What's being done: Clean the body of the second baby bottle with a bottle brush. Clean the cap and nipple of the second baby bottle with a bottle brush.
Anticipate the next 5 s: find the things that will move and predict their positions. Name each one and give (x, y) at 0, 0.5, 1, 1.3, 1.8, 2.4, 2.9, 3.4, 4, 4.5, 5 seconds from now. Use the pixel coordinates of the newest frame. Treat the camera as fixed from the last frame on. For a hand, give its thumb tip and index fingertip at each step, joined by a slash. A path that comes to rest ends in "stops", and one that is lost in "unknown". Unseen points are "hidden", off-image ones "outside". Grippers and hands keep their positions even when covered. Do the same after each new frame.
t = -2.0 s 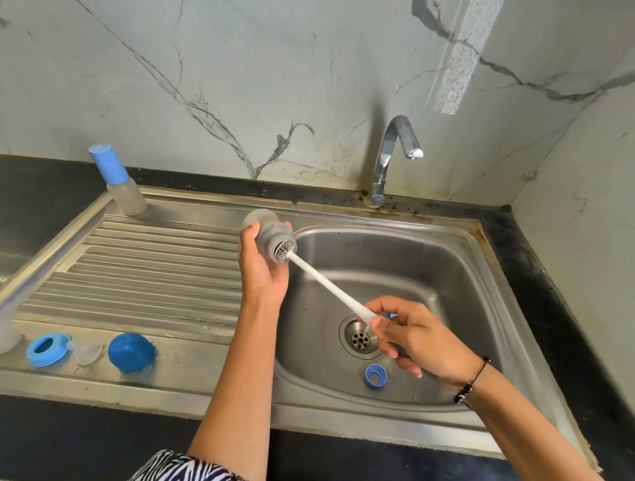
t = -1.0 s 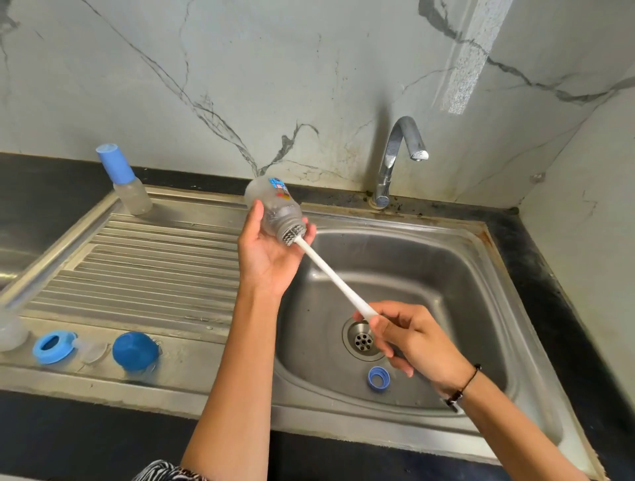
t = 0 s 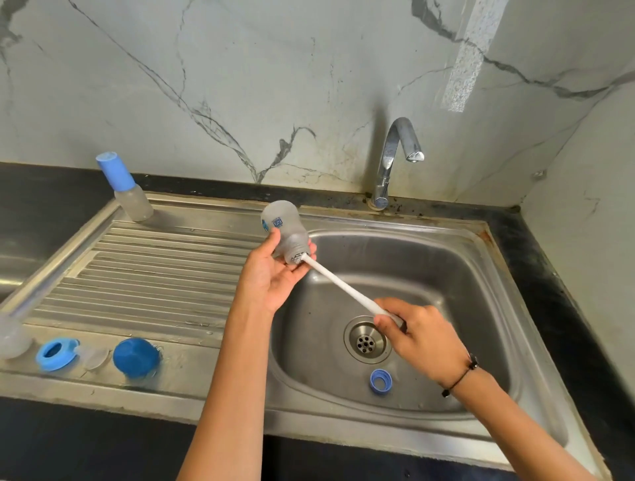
clear baby bottle body with cartoon print: (285, 229) (273, 222) (283, 237) (289, 232) (300, 273) (330, 333) (322, 338) stops
white and grey bottle brush: (369, 303) (362, 310) (368, 311) (364, 322) (399, 327) (426, 339) (409, 334) (421, 340) (429, 341) (430, 336) (425, 320)
blue bottle collar ring: (381, 381) (381, 381) (381, 381) (381, 381) (381, 381) (381, 381) (381, 381) (381, 381) (386, 382) (349, 307) (318, 278)
left hand: (283, 226)/(296, 230) (273, 216)/(296, 216) (292, 230)/(301, 242) (283, 229)/(312, 230) (317, 263)/(312, 272) (323, 309)/(332, 325) (312, 321)/(323, 338) (352, 347)/(367, 357) (385, 386)/(370, 361) (356, 328)/(349, 296) (311, 269)/(318, 259)
right hand: (373, 315)/(367, 310) (370, 319)/(356, 322) (371, 318)/(365, 319) (373, 333)/(354, 340) (389, 322)/(383, 311) (421, 331)/(418, 325) (402, 327)/(401, 326) (416, 335)/(412, 332) (429, 335)/(425, 332) (424, 333)/(416, 323) (411, 314)/(401, 301)

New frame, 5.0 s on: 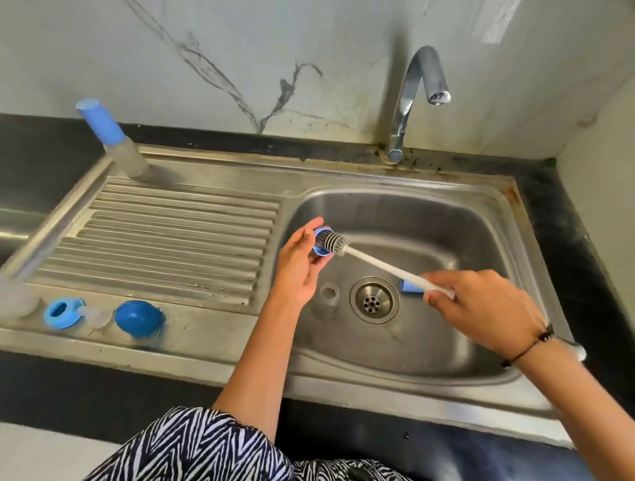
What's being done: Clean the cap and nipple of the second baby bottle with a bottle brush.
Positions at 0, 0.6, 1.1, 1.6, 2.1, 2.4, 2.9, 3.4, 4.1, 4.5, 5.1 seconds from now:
white and grey bottle brush: (437, 290) (405, 287) (389, 285) (386, 276) (389, 263) (375, 284) (378, 268) (378, 278) (392, 271) (381, 287) (401, 275)
blue bottle collar ring: (322, 241) (300, 252) (301, 235) (309, 205) (311, 202) (299, 198) (305, 207) (305, 224) (316, 212) (307, 214) (326, 213)
left hand: (314, 231)/(323, 220) (306, 225)/(310, 230) (306, 215)/(306, 221) (312, 197)/(317, 188) (298, 182)/(317, 189) (317, 188)/(315, 166) (295, 205)/(316, 202) (307, 200)/(311, 211) (313, 185)/(322, 194) (315, 205)/(325, 167) (332, 197)/(332, 188)
right hand: (422, 284)/(411, 268) (400, 289)/(403, 278) (386, 284)/(389, 304) (385, 260)/(393, 304) (386, 259)/(401, 270) (374, 268)/(392, 312) (377, 266)/(394, 294) (377, 275)/(402, 306) (391, 271)/(405, 277) (390, 283)/(409, 323) (403, 267)/(424, 302)

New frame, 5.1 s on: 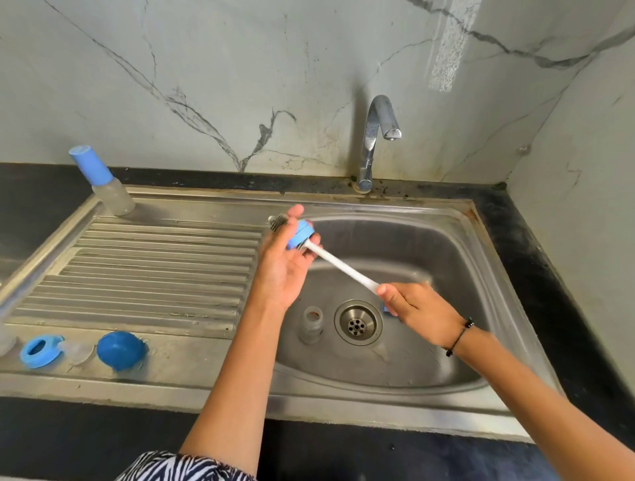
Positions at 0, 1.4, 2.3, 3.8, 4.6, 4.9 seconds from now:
white and grey bottle brush: (373, 287) (364, 274) (361, 283) (365, 271) (361, 274) (358, 279)
blue bottle collar ring: (301, 234) (290, 214) (297, 229) (291, 220) (282, 224) (274, 224)
left hand: (305, 219)/(306, 212) (276, 204)/(300, 204) (293, 214)/(307, 218) (289, 206)/(298, 210) (281, 205)/(288, 215) (253, 210)/(293, 210)
right hand: (372, 278)/(396, 311) (359, 279)/(373, 289) (358, 276)/(373, 303) (360, 266)/(380, 288) (355, 270)/(377, 296) (347, 275)/(363, 293)

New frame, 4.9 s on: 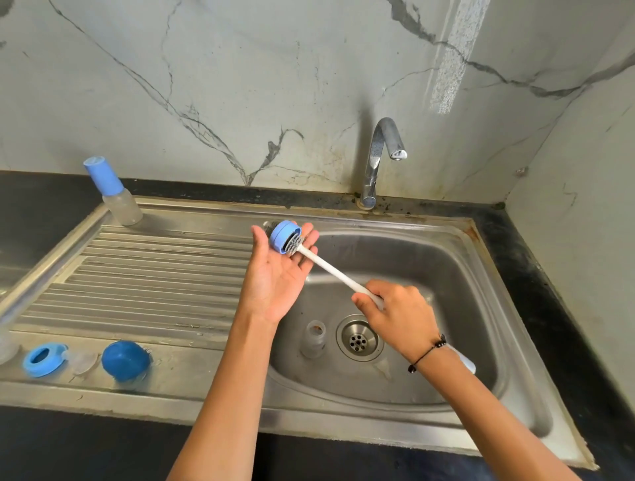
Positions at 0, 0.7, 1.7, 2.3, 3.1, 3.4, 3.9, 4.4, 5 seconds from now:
white and grey bottle brush: (365, 293) (369, 301) (395, 272) (374, 298) (395, 287) (380, 289) (348, 297) (351, 291) (362, 309)
blue bottle collar ring: (285, 237) (256, 240) (297, 259) (287, 251) (291, 252) (285, 248) (296, 250) (297, 251) (291, 253)
left hand: (266, 223)/(303, 224) (260, 234)/(254, 230) (284, 242)/(300, 244) (276, 235)/(284, 233) (282, 239)/(289, 238) (274, 233)/(283, 233) (291, 238)/(297, 234) stops
right hand: (354, 288)/(369, 306) (357, 292)/(373, 303) (401, 287)/(369, 262) (363, 293)/(347, 275) (418, 290)/(390, 269) (373, 292)/(363, 251) (348, 298)/(337, 258) (349, 285)/(338, 248) (365, 311)/(354, 269)

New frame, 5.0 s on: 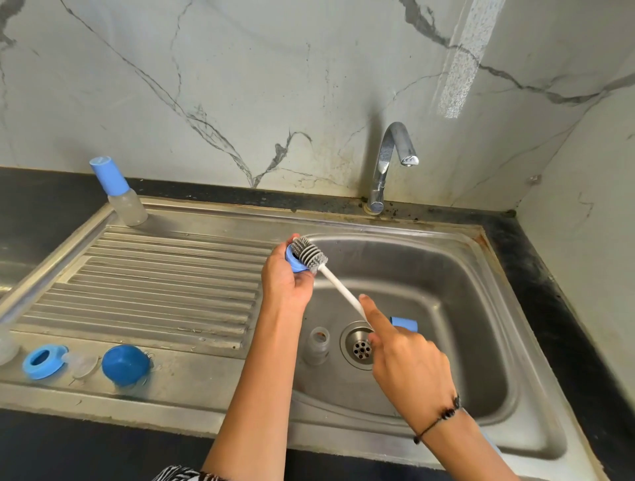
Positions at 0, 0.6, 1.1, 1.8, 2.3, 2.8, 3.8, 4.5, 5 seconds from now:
white and grey bottle brush: (370, 320) (361, 316) (364, 303) (380, 312) (380, 328) (366, 318) (364, 326) (364, 319) (346, 332)
blue bottle collar ring: (297, 259) (298, 262) (308, 260) (304, 260) (302, 268) (300, 268) (300, 274) (304, 269) (305, 283)
left hand: (296, 241)/(301, 237) (291, 247)/(297, 244) (301, 246)/(307, 243) (301, 246)/(307, 243) (299, 251)/(307, 244) (294, 251)/(305, 243) (298, 259)/(302, 253) (301, 256)/(305, 254) (301, 268)/(303, 268)
right hand: (372, 323)/(362, 279) (361, 320)/(347, 275) (366, 304)/(351, 260) (379, 308)/(369, 266) (382, 331)/(367, 287) (365, 319)/(351, 276) (366, 323)/(358, 281) (364, 317)/(357, 277) (351, 342)/(341, 298)

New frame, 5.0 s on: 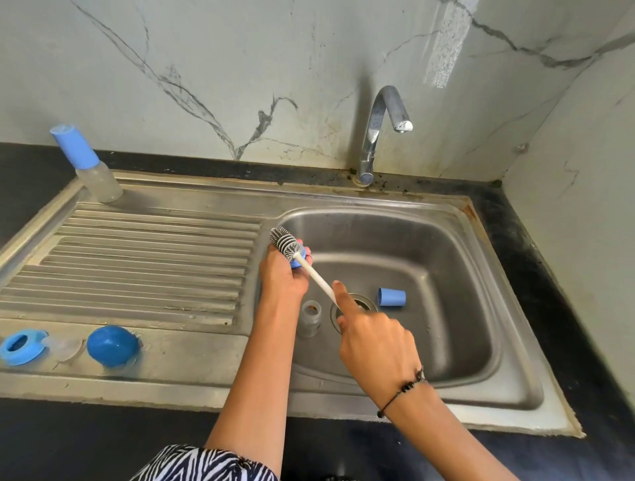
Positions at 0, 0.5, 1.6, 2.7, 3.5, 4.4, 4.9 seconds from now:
white and grey bottle brush: (340, 303) (380, 296) (414, 321) (416, 304) (397, 301) (390, 296) (366, 312)
blue bottle collar ring: (298, 257) (328, 261) (366, 363) stops
clear silicone nipple: hidden hidden (379, 345) (334, 257) (285, 238) (296, 256) (293, 241)
left hand: (292, 241)/(294, 241) (318, 239)/(332, 250) (353, 352)/(353, 350) (337, 265)/(329, 247) (273, 237)/(281, 224) (293, 241)/(299, 248) (288, 226)/(299, 235)
right hand: (346, 313)/(335, 270) (378, 295)/(372, 263) (413, 318)/(402, 295) (408, 301)/(397, 271) (382, 292)/(359, 260) (399, 311)/(374, 278) (353, 304)/(333, 300)

